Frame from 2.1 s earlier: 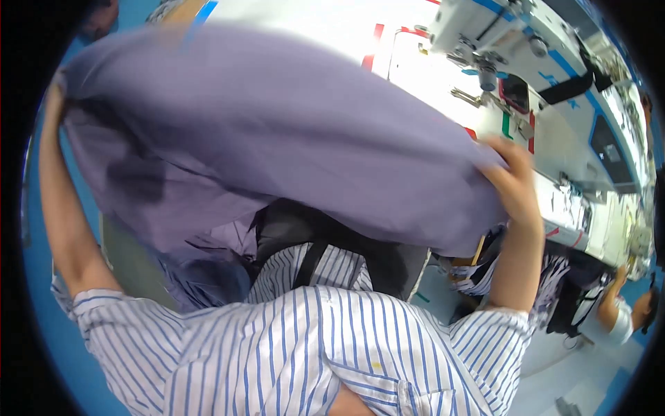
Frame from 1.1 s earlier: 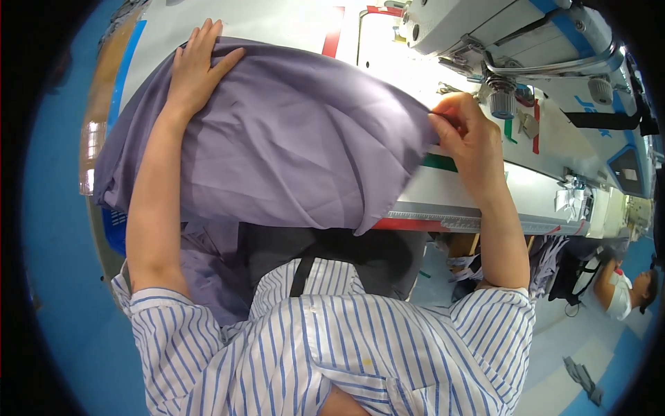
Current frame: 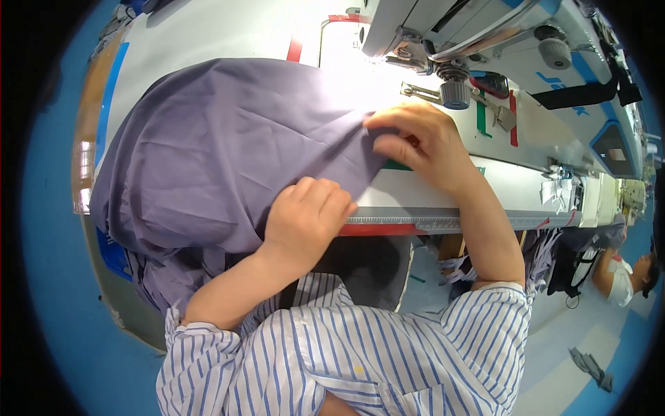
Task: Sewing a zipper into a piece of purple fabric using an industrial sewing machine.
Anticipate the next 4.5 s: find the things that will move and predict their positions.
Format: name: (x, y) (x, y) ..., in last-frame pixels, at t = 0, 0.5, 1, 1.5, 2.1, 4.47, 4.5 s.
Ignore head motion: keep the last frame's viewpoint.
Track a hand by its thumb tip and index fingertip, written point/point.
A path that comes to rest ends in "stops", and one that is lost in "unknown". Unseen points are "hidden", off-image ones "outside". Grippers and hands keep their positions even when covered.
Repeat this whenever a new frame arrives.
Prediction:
large purple fabric panel: (234, 156) (230, 159) (230, 160) (249, 199) (229, 158) (255, 188) (255, 188)
left hand: (347, 210)/(339, 199) (328, 220)/(318, 221) (336, 227)/(316, 227) (328, 194)/(364, 144) (347, 178)/(372, 115) (415, 287)/(421, 269) (415, 276)/(420, 263)
right hand: (375, 149)/(372, 124) (389, 123)/(384, 119) (375, 117)/(385, 113) (373, 123)/(389, 103) (402, 124)/(381, 100) (420, 283)/(413, 282) (394, 295)/(389, 292)

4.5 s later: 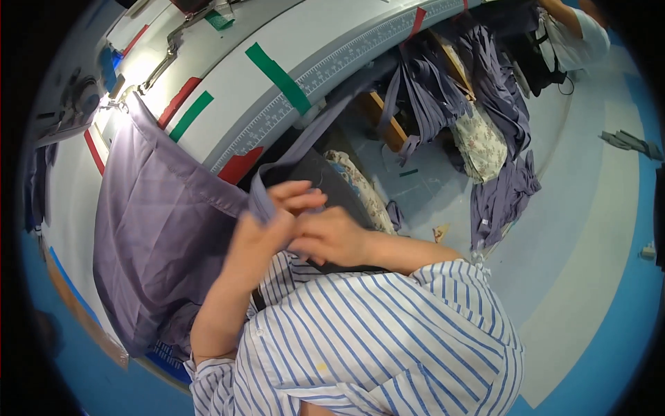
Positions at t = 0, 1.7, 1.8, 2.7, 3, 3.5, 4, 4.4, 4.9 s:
purple zipper: (272, 168) (139, 245) (140, 245) (140, 247) (131, 234) (149, 333) (224, 328) (182, 294) (129, 324)
left hand: (268, 198)/(286, 177) (232, 267)/(213, 259) (233, 265)/(213, 256) (202, 262)/(192, 256) (154, 253)/(148, 253) (92, 301)/(85, 263) (131, 267)/(146, 251) (163, 310)/(172, 278) (77, 330)/(73, 313)
right hand: (309, 223)/(306, 223) (186, 192)/(187, 242) (186, 191)/(186, 241) (214, 257)/(230, 274) (226, 263)/(247, 279) (256, 304)/(267, 309) (273, 290)/(278, 277) (259, 313)/(268, 297) (279, 285)/(272, 271)

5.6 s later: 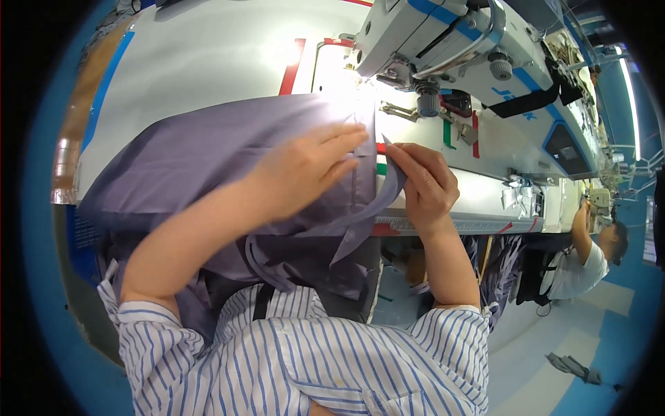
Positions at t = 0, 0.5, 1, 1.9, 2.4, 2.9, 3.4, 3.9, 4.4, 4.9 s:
large purple fabric panel: (234, 172) (231, 172) (229, 170) (221, 156) (223, 150) (238, 178) (276, 158) (233, 183) (217, 196) (250, 191)
purple zipper: (327, 227) (336, 228) (334, 222) (333, 223) (331, 224) (351, 181) (287, 193) (267, 200) (294, 189) (343, 240)
left hand: (351, 170)/(364, 133) (328, 184)/(345, 142) (318, 178)/(344, 141) (323, 160)/(349, 117) (324, 153)/(340, 114) (351, 204)/(341, 178) (286, 219)/(293, 172) (319, 280)/(305, 278) (299, 241)/(299, 207) (321, 300)/(322, 294)
right hand: (395, 164)/(389, 145) (370, 160)/(358, 139) (365, 163)/(353, 141) (367, 151)/(353, 128) (366, 149)/(350, 123) (370, 136)/(353, 118) (325, 275)/(333, 257) (298, 311)/(311, 307) (333, 265)/(325, 256) (335, 261)/(337, 265)

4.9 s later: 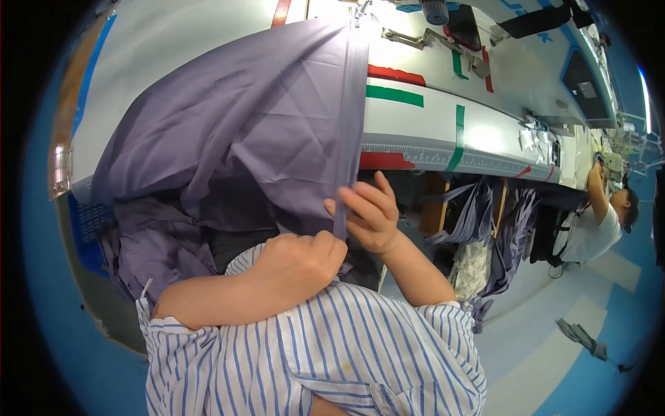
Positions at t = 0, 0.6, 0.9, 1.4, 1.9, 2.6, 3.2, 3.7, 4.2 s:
large purple fabric panel: (239, 140) (260, 159) (265, 137) (237, 85) (246, 115) (235, 100) (229, 119) (230, 106) (240, 119)
purple zipper: (344, 182) (354, 165) (355, 149) (352, 132) (356, 85) (326, 63) (328, 75) (328, 75) (347, 84)
left hand: (320, 251)/(322, 244) (325, 113)/(351, 72) (336, 98)/(363, 55) (322, 118)/(348, 77) (323, 76)/(345, 47) (269, 148)/(248, 149) (327, 233)/(306, 230) (282, 179)/(272, 154) (292, 200)/(281, 192)
right hand: (336, 206)/(338, 209) (341, 204)/(354, 212) (336, 195)/(358, 207) (342, 182)/(355, 187) (351, 148)/(344, 136) (311, 226)/(301, 208) (312, 262)/(327, 258) (333, 212)/(326, 204) (336, 222)/(333, 221)

